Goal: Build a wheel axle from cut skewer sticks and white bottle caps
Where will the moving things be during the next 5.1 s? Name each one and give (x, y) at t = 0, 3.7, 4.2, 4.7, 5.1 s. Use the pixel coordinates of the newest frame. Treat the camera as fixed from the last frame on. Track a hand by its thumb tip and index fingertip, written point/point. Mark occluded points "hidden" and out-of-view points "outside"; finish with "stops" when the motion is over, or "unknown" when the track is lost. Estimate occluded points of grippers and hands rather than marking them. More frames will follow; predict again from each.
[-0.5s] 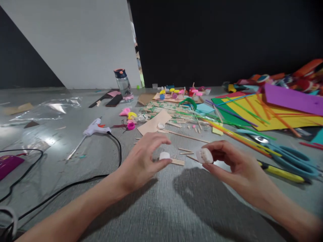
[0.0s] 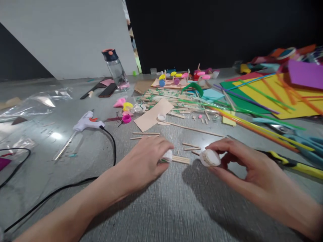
skewer stick bundle with white cap attached: (174, 159) hidden (179, 163) (180, 159) (180, 163)
white bottle cap wheel: (210, 158) (204, 173) (206, 168) stops
right hand: (210, 165)/(206, 156) (206, 178)/(201, 168) (207, 172)/(203, 163) (206, 171)/(204, 161) (209, 173)/(205, 163)

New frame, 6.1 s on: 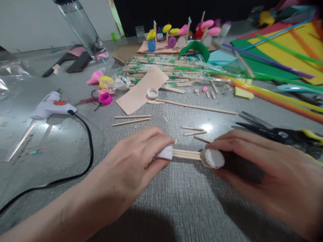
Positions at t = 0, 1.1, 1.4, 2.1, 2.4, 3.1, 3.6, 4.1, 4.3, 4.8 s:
skewer stick bundle with white cap attached: (178, 154) (177, 145) (178, 147) (191, 153) (191, 151) (188, 153) (174, 155) (174, 152) (176, 151) (178, 152)
white bottle cap wheel: (212, 159) (211, 146) (212, 149) (211, 154) (207, 153) (207, 156) (207, 157) (209, 156) (215, 157) (217, 158)
left hand: (168, 157)/(176, 147) (168, 150)/(173, 146) (177, 156)/(180, 137) (187, 150)/(185, 155) (186, 152)/(184, 156) (185, 151)/(183, 158) (178, 160)/(178, 139) (163, 162)/(167, 147) (163, 158)/(169, 147) (169, 160)/(170, 149)
right hand: (215, 165)/(209, 154) (213, 150)/(208, 144) (215, 154)/(208, 146) (214, 162)/(208, 147) (208, 164)/(203, 148) (210, 161)/(198, 156) (209, 160)/(198, 154) (215, 161)/(202, 150) (215, 158)/(206, 149) (214, 162)/(216, 154)

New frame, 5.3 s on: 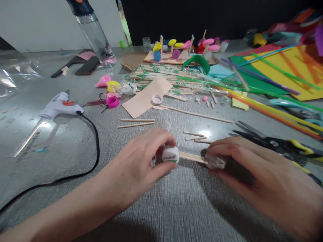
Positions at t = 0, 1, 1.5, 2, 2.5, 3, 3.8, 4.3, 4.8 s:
skewer stick bundle with white cap attached: (183, 156) (184, 158) (186, 160) (185, 160) (184, 159) (192, 158) (196, 159) (194, 159) (178, 156)
left hand: (175, 163)/(176, 153) (175, 163)/(181, 154) (180, 165)/(185, 159) (179, 165)/(184, 158) (177, 162)/(181, 156) (192, 160)/(195, 158) (193, 158)/(193, 162) (191, 160)/(191, 161) (167, 160)/(170, 153)
right hand: (213, 168)/(209, 159) (215, 163)/(209, 152) (211, 162)/(216, 156) (218, 161)/(217, 158) (218, 162)/(211, 156) (216, 164)/(210, 160) (216, 164)/(208, 161) (214, 165)/(207, 162) (212, 163)/(206, 159)

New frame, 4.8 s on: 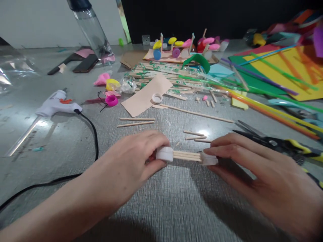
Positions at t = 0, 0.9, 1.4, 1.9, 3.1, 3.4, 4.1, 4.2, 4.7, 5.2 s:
skewer stick bundle with white cap attached: (178, 155) (178, 158) (179, 158) (180, 157) (181, 143) (181, 138) (180, 145) stops
white bottle cap wheel: (209, 159) (210, 158) (210, 158) (211, 156) (207, 142) (206, 136) (206, 142) stops
left hand: (167, 160)/(170, 153) (169, 162)/(171, 160) (169, 161)/(171, 159) (171, 162)/(174, 158) (174, 148)/(174, 150) (173, 142)/(177, 142) (172, 149)/(173, 150) (173, 148)/(173, 150) (171, 149)/(174, 149) (163, 154)/(166, 142)
right hand: (212, 162)/(205, 158) (212, 162)/(206, 158) (210, 162)/(205, 154) (212, 161)/(200, 150) (209, 146)/(199, 137) (208, 143)/(199, 133) (207, 148)/(198, 138) (207, 148)/(198, 138) (207, 148)/(198, 135) (212, 151)/(206, 137)

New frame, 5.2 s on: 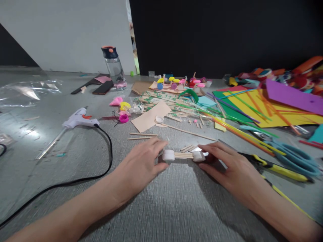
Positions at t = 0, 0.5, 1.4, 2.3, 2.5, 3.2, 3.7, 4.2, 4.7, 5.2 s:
short cut skewer stick: (186, 148) (186, 148) (186, 148) (186, 148) (186, 148) (186, 148) (186, 148) (183, 147) (182, 137) (182, 137)
short cut skewer stick: (188, 149) (188, 149) (188, 149) (188, 149) (188, 149) (188, 149) (188, 149) (187, 148) (184, 138) (184, 138)
short cut skewer stick: (193, 149) (193, 149) (193, 149) (193, 149) (193, 149) (193, 149) (193, 149) (190, 148) (188, 139) (188, 139)
left hand: (165, 162)/(168, 153) (171, 160)/(175, 158) (172, 158)/(175, 157) (170, 158)/(175, 154) (169, 158)/(175, 154) (170, 156)/(174, 153) (159, 144)/(166, 140) (158, 144)/(164, 142) (166, 152)/(165, 142) (166, 158)/(169, 156)
right hand: (202, 161)/(197, 150) (204, 158)/(198, 154) (202, 158)/(200, 157) (204, 157)/(198, 153) (204, 156)/(198, 152) (203, 156)/(197, 153) (211, 154)/(203, 152) (193, 146)/(191, 147) (195, 138)/(195, 140) (199, 156)/(197, 155)

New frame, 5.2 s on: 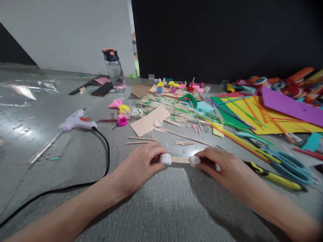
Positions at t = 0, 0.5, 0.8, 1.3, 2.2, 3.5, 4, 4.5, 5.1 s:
left hand: (165, 164)/(167, 162) (168, 166)/(168, 149) (153, 138)/(158, 132) (161, 167)/(163, 158) (162, 163)/(166, 150) (110, 109)/(114, 105) (92, 97)/(93, 92) (154, 139)/(152, 133) (181, 143)/(179, 138)
right hand: (197, 162)/(196, 161) (200, 162)/(199, 150) (215, 174)/(208, 168) (203, 175)/(197, 168) (246, 179)/(247, 165) unknown

